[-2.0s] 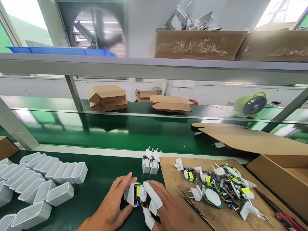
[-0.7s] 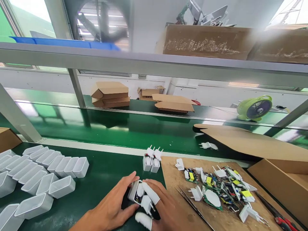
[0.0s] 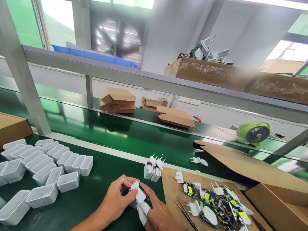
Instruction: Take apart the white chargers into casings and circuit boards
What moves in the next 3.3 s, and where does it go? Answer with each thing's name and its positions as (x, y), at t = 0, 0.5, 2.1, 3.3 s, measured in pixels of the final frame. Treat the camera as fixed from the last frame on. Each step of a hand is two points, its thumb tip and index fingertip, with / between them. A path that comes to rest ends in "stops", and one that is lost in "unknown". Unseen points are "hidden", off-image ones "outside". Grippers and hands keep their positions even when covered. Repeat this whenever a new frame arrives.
white charger casing: (135, 200) (132, 199) (130, 194) (130, 197)
circuit board with white plug: (138, 194) (135, 193) (133, 189) (131, 190)
left hand: (137, 188)/(130, 191) (127, 179)/(130, 179) (133, 204)/(133, 179) (126, 186)/(128, 185)
right hand: (152, 218)/(136, 200) (143, 202)/(132, 192) unknown

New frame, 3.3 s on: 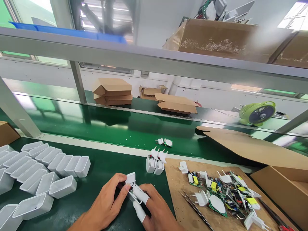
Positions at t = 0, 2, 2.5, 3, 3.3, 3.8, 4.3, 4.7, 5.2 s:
white charger casing: (134, 195) (146, 166) stops
circuit board with white plug: (133, 189) (147, 160) stops
white charger casing: (63, 187) (63, 187) (71, 178) (115, 187) (130, 187) (129, 190) (125, 189) (132, 192) (130, 195)
circuit board with white plug: (165, 142) (136, 157) (137, 180) (140, 212) (153, 218) (151, 207) (153, 195) (151, 194) (150, 201)
left hand: (127, 186)/(130, 184) (136, 145)/(132, 141) (84, 182)/(85, 176) (108, 198)/(114, 198) (133, 199)/(137, 186) (132, 207)/(133, 173) (129, 199)/(128, 169) (133, 207)/(138, 179) (128, 197)/(140, 178)
right hand: (142, 203)/(131, 190) (149, 195)/(145, 182) unknown

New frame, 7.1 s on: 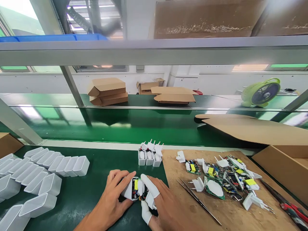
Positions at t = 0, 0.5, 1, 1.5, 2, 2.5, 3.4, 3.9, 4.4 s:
white charger casing: (128, 189) (131, 190) (136, 190) (136, 190) (140, 186) (140, 188) (135, 191) (136, 186) (137, 188)
circuit board with white plug: (138, 188) (138, 190) (134, 185) (135, 184) (140, 180) (141, 181) (137, 183) (137, 181) (138, 180)
left hand: (131, 191)/(136, 173) (130, 192)/(138, 175) (134, 200)/(134, 169) (124, 202)/(129, 189) (132, 189)/(143, 182) (132, 187)/(141, 185) (123, 185)/(129, 174) (132, 193)/(131, 171) (135, 200)/(129, 171)
right hand: (155, 205)/(141, 179) (152, 206)/(138, 188) (149, 194)/(136, 181) (150, 197)/(134, 185) (152, 196)/(137, 189) (154, 196)/(139, 186) (148, 193)/(132, 185) (145, 192)/(137, 177) (142, 182)/(134, 183)

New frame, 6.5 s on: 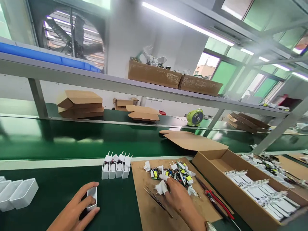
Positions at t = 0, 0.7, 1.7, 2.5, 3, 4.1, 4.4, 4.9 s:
white charger casing: (92, 198) (80, 193) (87, 194) (91, 198) (90, 198) (92, 199) (94, 200) (98, 195)
circuit board with white plug: hidden (95, 215) (106, 198) (101, 195) (100, 195) (102, 195) (103, 197) (98, 191)
left hand: (96, 207)/(94, 208) (84, 198)/(89, 183) (87, 212)/(91, 176) (90, 208)/(96, 178) (91, 208)/(97, 178) (96, 212)/(99, 179) (96, 211)/(102, 181) (95, 202)/(100, 178)

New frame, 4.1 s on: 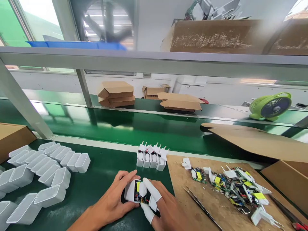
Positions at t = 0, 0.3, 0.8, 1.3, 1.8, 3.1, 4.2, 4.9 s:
white charger casing: (130, 191) (133, 192) (137, 188) (135, 190) (138, 189) (140, 191) (141, 189) (141, 193)
circuit board with white plug: (141, 191) (141, 193) (136, 184) (134, 187) (139, 183) (141, 185) (142, 183) (141, 186)
left hand: (133, 201)/(136, 171) (133, 200)/(138, 174) (133, 191)/(136, 170) (131, 200)/(135, 169) (135, 177)/(129, 184) (136, 194)/(143, 179) (138, 198)/(139, 178) (141, 207)/(134, 177)
right hand: (154, 202)/(142, 181) (156, 206)/(143, 187) (150, 196)/(141, 182) (148, 194)/(135, 185) (155, 200)/(148, 201) (149, 197)/(137, 189) (150, 197)/(139, 184) (147, 186)/(136, 188)

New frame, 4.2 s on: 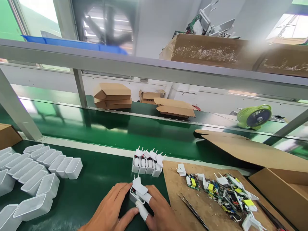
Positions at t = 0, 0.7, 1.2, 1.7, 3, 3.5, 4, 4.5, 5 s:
white charger casing: (136, 197) (136, 202) (122, 177) (130, 168) stops
circuit board with white plug: (138, 190) (137, 194) (123, 170) (131, 161) stops
white charger casing: (74, 168) (74, 168) (74, 168) (74, 168) hidden hidden (118, 190) (123, 193) (122, 191)
circuit board with white plug: (193, 182) (193, 182) (193, 182) (193, 182) (200, 186) (167, 198) (133, 211) (135, 208) (138, 198)
left hand: (132, 207)/(134, 185) (136, 218)/(130, 185) (123, 182)/(120, 166) (122, 173)/(123, 156) unknown
right hand: (145, 205)/(134, 192) (142, 194)/(131, 196) (154, 190)/(151, 179) (164, 182)/(166, 168) (204, 194)/(197, 182) unknown

